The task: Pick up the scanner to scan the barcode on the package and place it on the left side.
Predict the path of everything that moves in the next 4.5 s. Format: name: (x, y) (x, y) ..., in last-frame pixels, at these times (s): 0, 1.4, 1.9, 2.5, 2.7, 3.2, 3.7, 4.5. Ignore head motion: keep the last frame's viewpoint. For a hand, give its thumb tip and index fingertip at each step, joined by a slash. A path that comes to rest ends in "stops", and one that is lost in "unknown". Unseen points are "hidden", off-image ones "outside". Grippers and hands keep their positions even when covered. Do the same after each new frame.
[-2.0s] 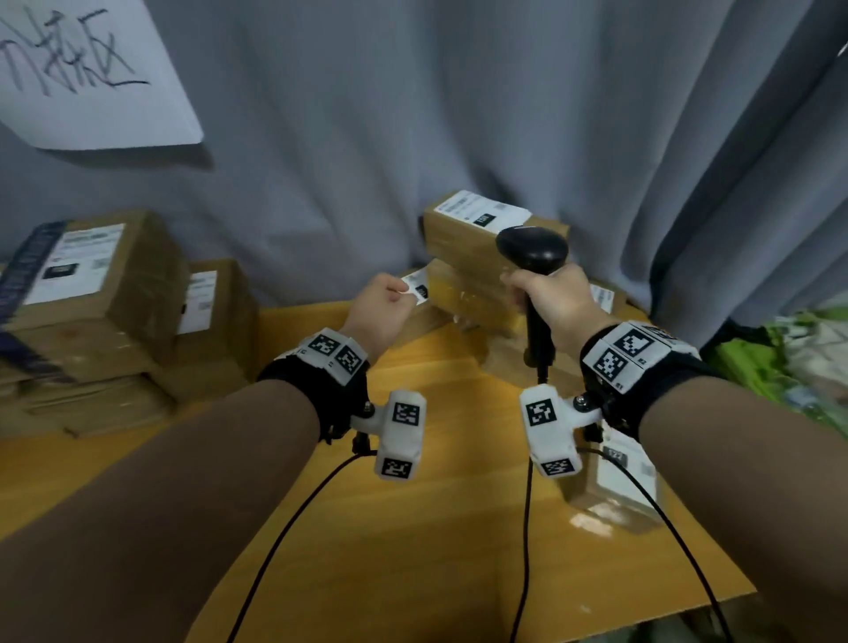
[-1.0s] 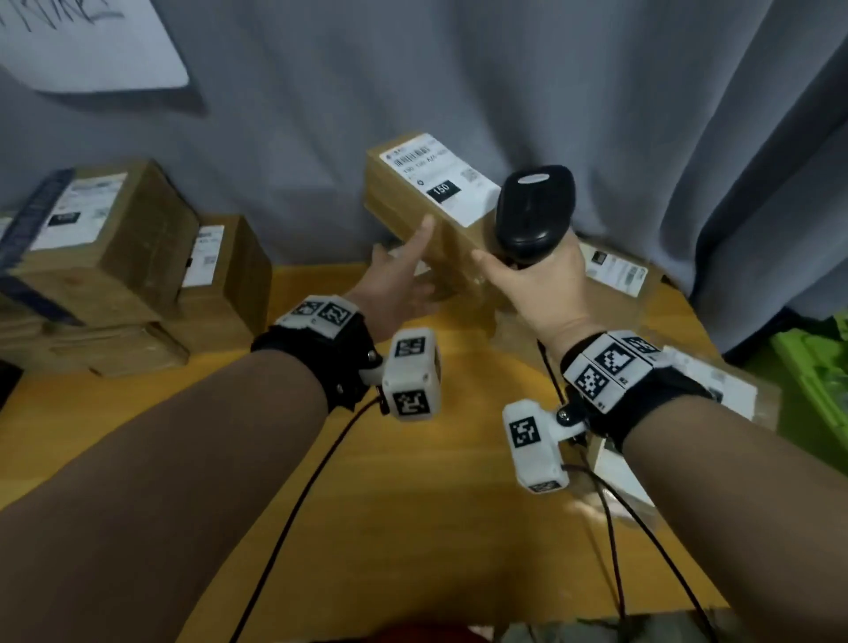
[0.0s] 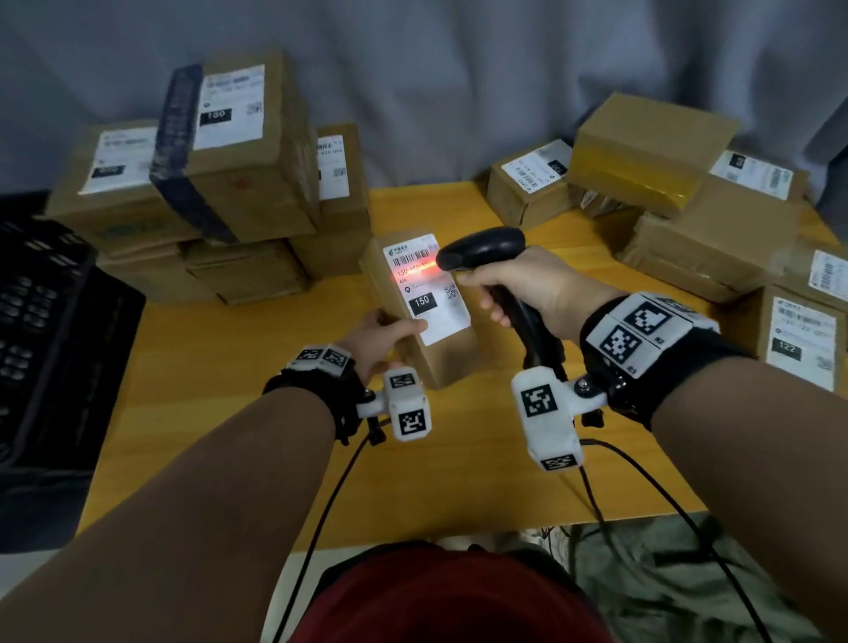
black handheld barcode scanner: (504, 276) (303, 310) (295, 302) (527, 248) (640, 234) (777, 165) (774, 176) (657, 219)
long narrow cardboard box labeled 150: (421, 302) (233, 360) (170, 331) (160, 348) stops
yellow-taped cardboard box labeled 102: (649, 152) (649, 152) (649, 152) (649, 152) (649, 152) (649, 147) (631, 147) (556, 232)
left hand: (426, 323)/(410, 314) (242, 359)/(186, 337) (191, 349)/(142, 326) (401, 270)/(379, 254) (497, 256)/(475, 239) (681, 140)/(623, 175) (657, 155)/(617, 179) (515, 159)/(508, 216)
right hand: (460, 285)/(473, 290) (278, 329)/(283, 322) (271, 319)/(278, 317) (495, 252)/(499, 253) (609, 235)/(613, 233) (751, 167)/(747, 168) (748, 168)/(751, 171) (639, 157)/(613, 206)

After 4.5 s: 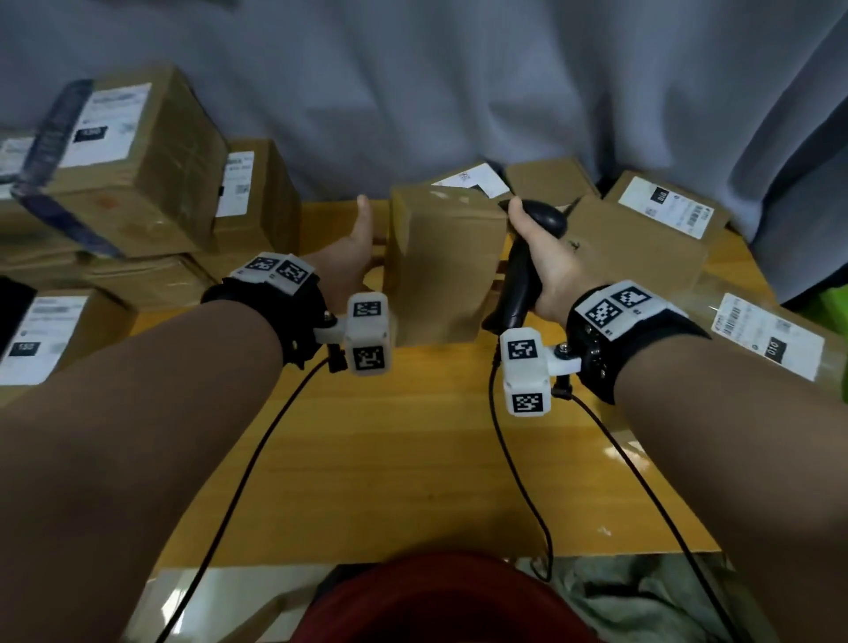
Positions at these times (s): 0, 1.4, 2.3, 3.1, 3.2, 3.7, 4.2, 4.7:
black handheld barcode scanner: (526, 259) (505, 260) (515, 253) (516, 250) (505, 261) stops
yellow-taped cardboard box labeled 102: (444, 262) (427, 232) (451, 287) (422, 280) stops
left hand: (375, 192)/(394, 244) (389, 231)/(350, 236) (413, 272)/(386, 278) (415, 300)/(397, 312) (418, 297)/(399, 305) stops
right hand: (495, 198)/(494, 241) (460, 250)/(472, 248) (475, 243)/(484, 239) (479, 256)/(478, 256) (471, 272)/(471, 270) (469, 276)/(477, 277) (467, 275)/(471, 275) (471, 273)/(479, 274)

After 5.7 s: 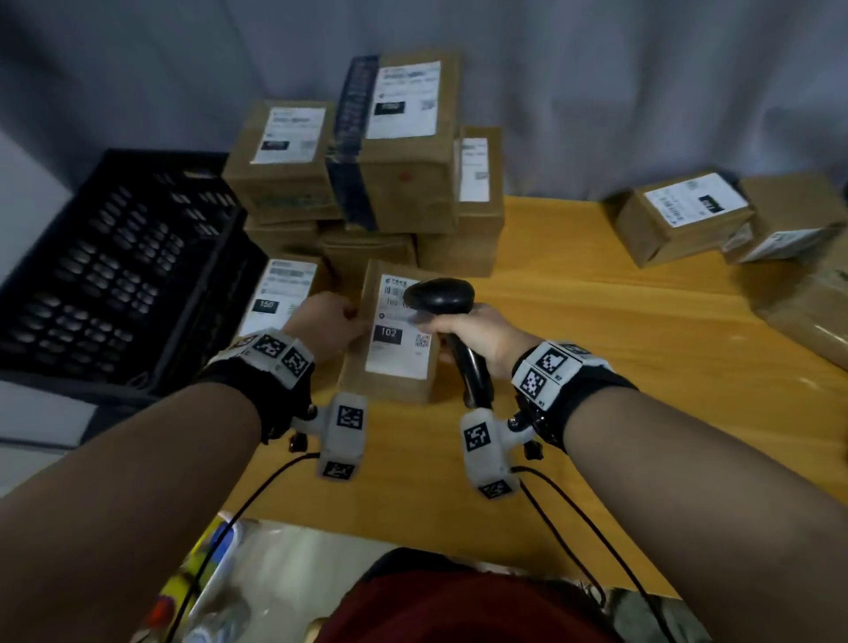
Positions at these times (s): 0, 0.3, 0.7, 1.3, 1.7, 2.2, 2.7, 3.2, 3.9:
black handheld barcode scanner: (450, 322) (395, 314) (458, 302) (832, 315) outside outside outside outside outside
yellow-taped cardboard box labeled 102: (398, 331) (356, 328) (354, 326) (323, 324) stops
wide cardboard box labeled 150: (811, 305) (811, 305) (811, 305) (811, 305) (811, 305) (802, 302) (666, 338) (677, 315) (669, 352)
left hand: (369, 320)/(355, 336) (329, 312)/(322, 309) (366, 295)/(359, 313) (664, 297)/(646, 317) (839, 297)/(800, 297) outside/(812, 278) (774, 317)/(708, 321) (841, 292)/(699, 266) (827, 381)/(721, 301)
right hand: (415, 331)/(421, 324) (351, 317)/(368, 313) (421, 302)/(430, 304) (782, 311)/(780, 315) outside outside outside/(834, 351) outside outside/(837, 371)

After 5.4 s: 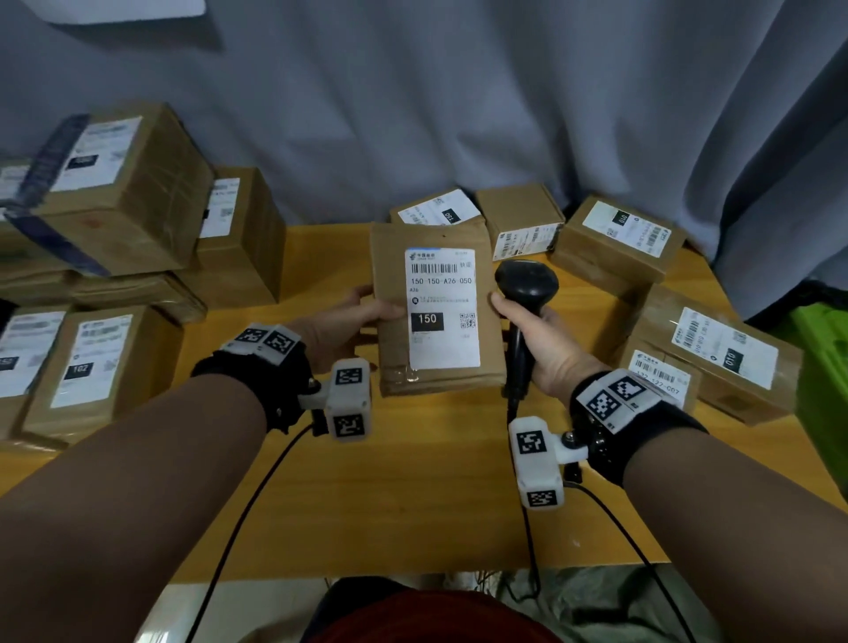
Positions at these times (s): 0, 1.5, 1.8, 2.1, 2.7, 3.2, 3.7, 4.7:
black handheld barcode scanner: (523, 312) (506, 280) (508, 280) (484, 295) (250, 342) (254, 327) (480, 266) (515, 292)
wide cardboard box labeled 150: (437, 308) (405, 289) (407, 291) (404, 314) (195, 348) (182, 349) (188, 332) (188, 332)
small cardboard box labeled 150: (436, 211) (436, 211) (436, 211) (436, 211) (436, 211) (436, 211) (436, 211) (432, 321)
left hand: (412, 316)/(392, 293) (403, 300)/(365, 290) (406, 301)/(367, 290) (378, 304)/(352, 305) (181, 344)/(164, 351) (188, 313)/(189, 311) (371, 259)/(366, 247) (397, 361)/(407, 283)
right hand: (487, 297)/(492, 299) (479, 290)/(480, 293) (481, 286)/(483, 290) (448, 292)/(449, 288) (216, 343)/(235, 346) (221, 329)/(240, 333) (450, 262)/(456, 265) (487, 289)/(496, 289)

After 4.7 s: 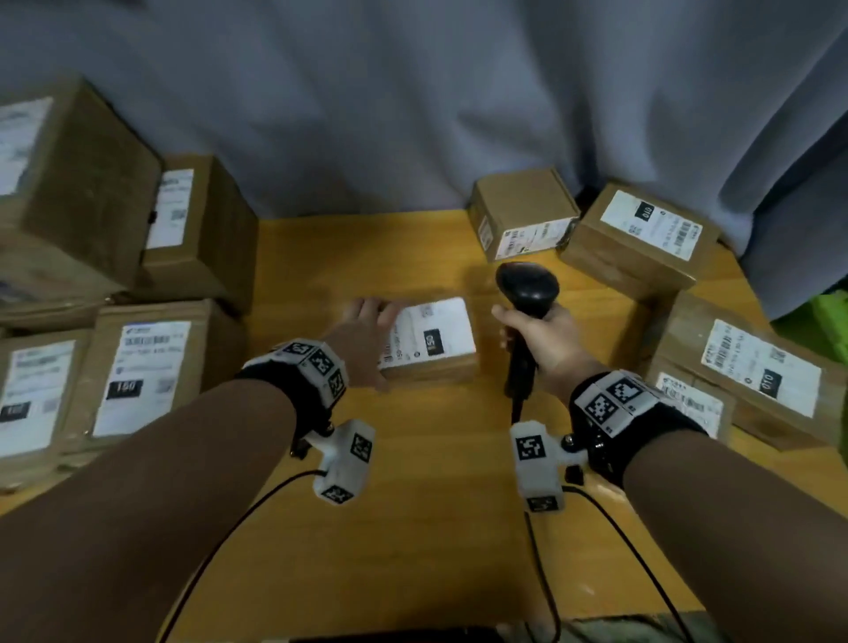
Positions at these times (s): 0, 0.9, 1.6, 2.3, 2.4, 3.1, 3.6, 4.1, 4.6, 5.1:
black handheld barcode scanner: (525, 313) (549, 325) (540, 253) (523, 320) (522, 320) (530, 310) (393, 324) (27, 360) outside (57, 346)
small cardboard box labeled 150: (427, 341) (465, 281) (404, 289) (403, 313) (404, 310) (407, 310) (284, 329) outside outside outside
left hand: (388, 389)/(397, 296) (400, 285)/(378, 239) (399, 303)/(386, 300) (403, 325)/(387, 323) (403, 325)/(387, 323) (408, 322)/(390, 321) (259, 305)/(267, 314) outside outside outside
right hand: (491, 309)/(502, 308) (492, 300)/(501, 298) (489, 259)/(494, 254) (487, 336)/(491, 335) (486, 336)/(490, 336) (487, 318)/(487, 316) (330, 319)/(348, 299) outside outside (13, 372)/(35, 367)

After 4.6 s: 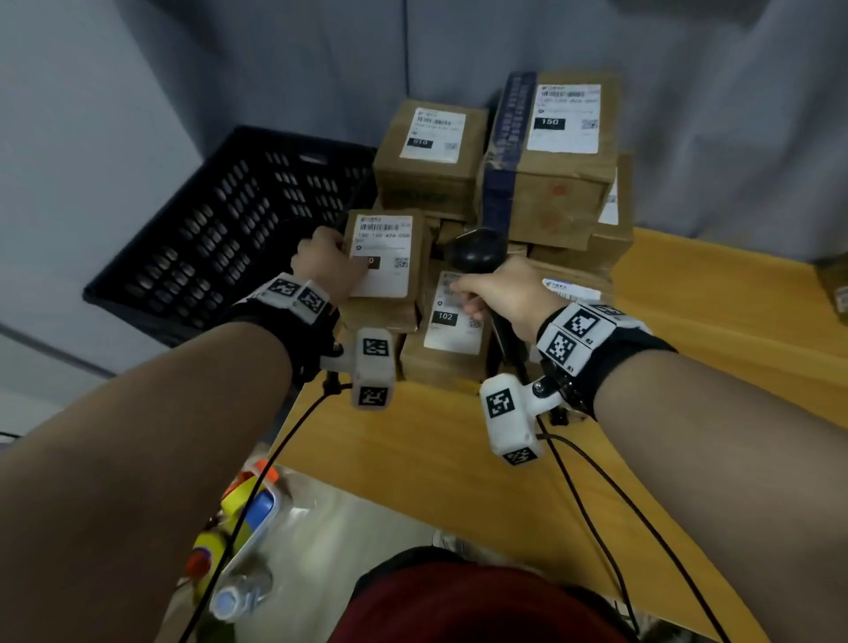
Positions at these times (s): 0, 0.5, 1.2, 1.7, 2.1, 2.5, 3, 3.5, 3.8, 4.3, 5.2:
black handheld barcode scanner: (484, 272) (628, 282) outside outside outside outside outside outside outside outside outside
small cardboard box with side label: (836, 285) (836, 285) (836, 285) (836, 285) outside (774, 255) (811, 274) stops
left hand: (364, 256)/(336, 238) (554, 248)/(544, 244) outside outside outside outside outside/(770, 408) outside/(847, 417) outside/(847, 421) outside/(835, 410) (833, 352)/(788, 351)
right hand: (452, 287)/(457, 288) (585, 291)/(590, 292) outside outside outside outside/(844, 413) outside outside outside outside outside

